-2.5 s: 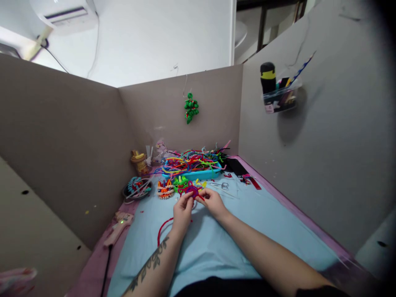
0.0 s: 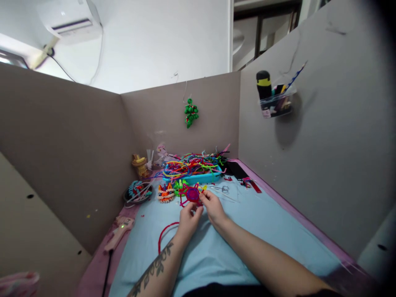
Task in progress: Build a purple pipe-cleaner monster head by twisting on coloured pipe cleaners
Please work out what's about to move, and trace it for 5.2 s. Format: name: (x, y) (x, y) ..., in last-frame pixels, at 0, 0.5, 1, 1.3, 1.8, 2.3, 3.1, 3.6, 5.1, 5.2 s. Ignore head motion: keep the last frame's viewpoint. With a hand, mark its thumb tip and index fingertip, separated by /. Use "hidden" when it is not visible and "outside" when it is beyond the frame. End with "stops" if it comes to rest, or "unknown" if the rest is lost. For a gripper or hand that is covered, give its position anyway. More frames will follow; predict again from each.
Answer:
purple and magenta pipe-cleaner monster head: (192, 196) (194, 193) (201, 185) (198, 189) (194, 190) (190, 196) (188, 206) (196, 202) (195, 205) (195, 205)
left hand: (202, 207)/(202, 208) (198, 205)/(200, 209) (195, 206)/(197, 210) (193, 201)/(193, 204) (187, 198)/(185, 199) (185, 197)/(182, 198) (183, 200)/(181, 198) (185, 199)/(183, 198) (193, 201)/(186, 195) (194, 201)/(187, 195)
right hand: (200, 193)/(202, 199) (202, 192)/(204, 198) (211, 186)/(211, 189) (210, 186)/(211, 188) (204, 191)/(206, 191) (205, 191)/(203, 194) (203, 199)/(198, 197) (202, 200)/(206, 194) (200, 201)/(196, 197) (200, 203)/(194, 197)

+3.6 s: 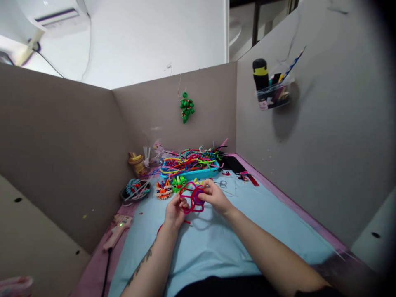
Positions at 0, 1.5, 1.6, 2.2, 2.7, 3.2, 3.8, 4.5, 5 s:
left hand: (182, 195)/(181, 194) (190, 197)/(183, 191) (191, 197)/(185, 191) (189, 197)/(181, 194) (192, 199)/(183, 193) (191, 200)/(192, 200) (194, 203)/(196, 200) (194, 200)/(194, 202) (178, 194)/(178, 198)
right hand: (199, 196)/(203, 189) (197, 197)/(193, 193) (197, 198)/(191, 193) (197, 197)/(195, 192) (195, 198)/(194, 200) (195, 198)/(196, 202) (196, 197)/(196, 201) (197, 198)/(195, 200) (209, 181)/(206, 182)

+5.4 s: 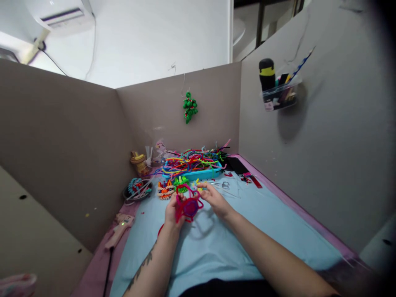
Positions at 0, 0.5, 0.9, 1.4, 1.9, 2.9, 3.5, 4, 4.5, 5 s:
purple and magenta pipe-cleaner monster head: (189, 205) (193, 197) (194, 203) (200, 200) (186, 191) (191, 194) stops
left hand: (179, 194)/(178, 196) (178, 197)/(178, 199) (182, 193)/(180, 203) (197, 201)/(199, 203) (187, 195)/(184, 197) (192, 197)/(192, 195) stops
right hand: (201, 192)/(198, 188) (202, 194)/(204, 184) (203, 198)/(201, 189) (205, 199)/(200, 190) (196, 201)/(195, 195) (199, 194)/(199, 193) (199, 194)/(202, 192) (199, 195)/(197, 197) (197, 198)/(200, 203) (197, 203)/(197, 202)

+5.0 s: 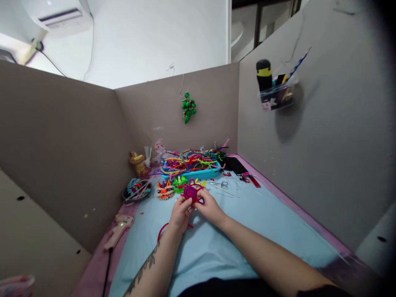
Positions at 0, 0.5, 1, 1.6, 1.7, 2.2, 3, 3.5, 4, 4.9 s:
left hand: (192, 199)/(192, 196) (192, 199)/(188, 201) (194, 200)/(190, 199) (193, 198)/(191, 198) (190, 196)/(190, 197) (194, 199)/(193, 204) (190, 197)/(186, 197) (198, 204)/(178, 185) (196, 204)/(183, 186) (203, 214)/(184, 185)
right hand: (196, 202)/(196, 202) (193, 201)/(199, 201) (196, 199)/(201, 200) (197, 194)/(201, 199) (198, 192)/(200, 197) (197, 193)/(199, 198) (198, 194)/(200, 198) (200, 193)/(204, 198) (200, 197)/(201, 179) (201, 216)/(198, 180)

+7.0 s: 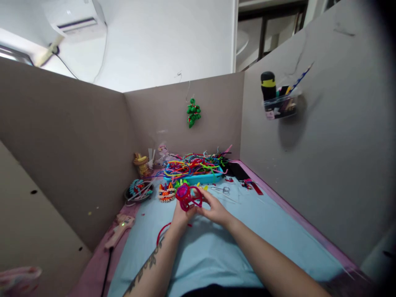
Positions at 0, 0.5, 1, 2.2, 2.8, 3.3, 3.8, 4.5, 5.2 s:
purple and magenta pipe-cleaner monster head: (188, 197) (186, 197) (193, 207) (184, 201) (197, 207) (195, 207) (197, 209) (196, 206) (192, 197)
left hand: (199, 207)/(194, 193) (199, 207)/(193, 192) (200, 213)/(191, 194) (195, 206)/(194, 198) (202, 209)/(199, 198) (198, 207)/(196, 201) (196, 208)/(192, 204) (193, 205)/(189, 200) (192, 200)/(191, 198)
right hand: (197, 210)/(196, 187) (198, 203)/(194, 195) (199, 207)/(195, 208) (204, 200)/(199, 192) (197, 203)/(197, 196) (199, 206)/(203, 207) (199, 207)/(202, 207) (203, 201)/(198, 194) (206, 196)/(200, 187)

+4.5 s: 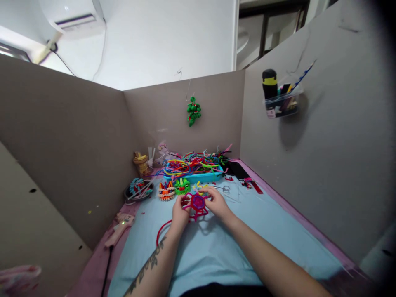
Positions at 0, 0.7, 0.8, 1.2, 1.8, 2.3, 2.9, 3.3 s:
purple and magenta pipe-cleaner monster head: (196, 205) (192, 196) (185, 195) (186, 195) (185, 198) (185, 197) (188, 196) (194, 197)
light green pipe cleaner: hidden (214, 166) (214, 166) (214, 166) (212, 168) (219, 167) (218, 200) (214, 210)
left hand: (193, 204)/(189, 199) (192, 199)/(191, 197) (188, 196)/(186, 194) (186, 197)/(184, 194) (185, 197)/(183, 195) (186, 197)/(183, 195) (190, 198)/(185, 194) (193, 200)/(189, 196)
right hand: (203, 200)/(199, 193) (206, 195)/(200, 186) (208, 192)/(204, 185) (232, 169)/(231, 167) (216, 179)/(213, 180) (230, 166)/(228, 166) (208, 191)/(207, 195) (204, 199)/(202, 200)

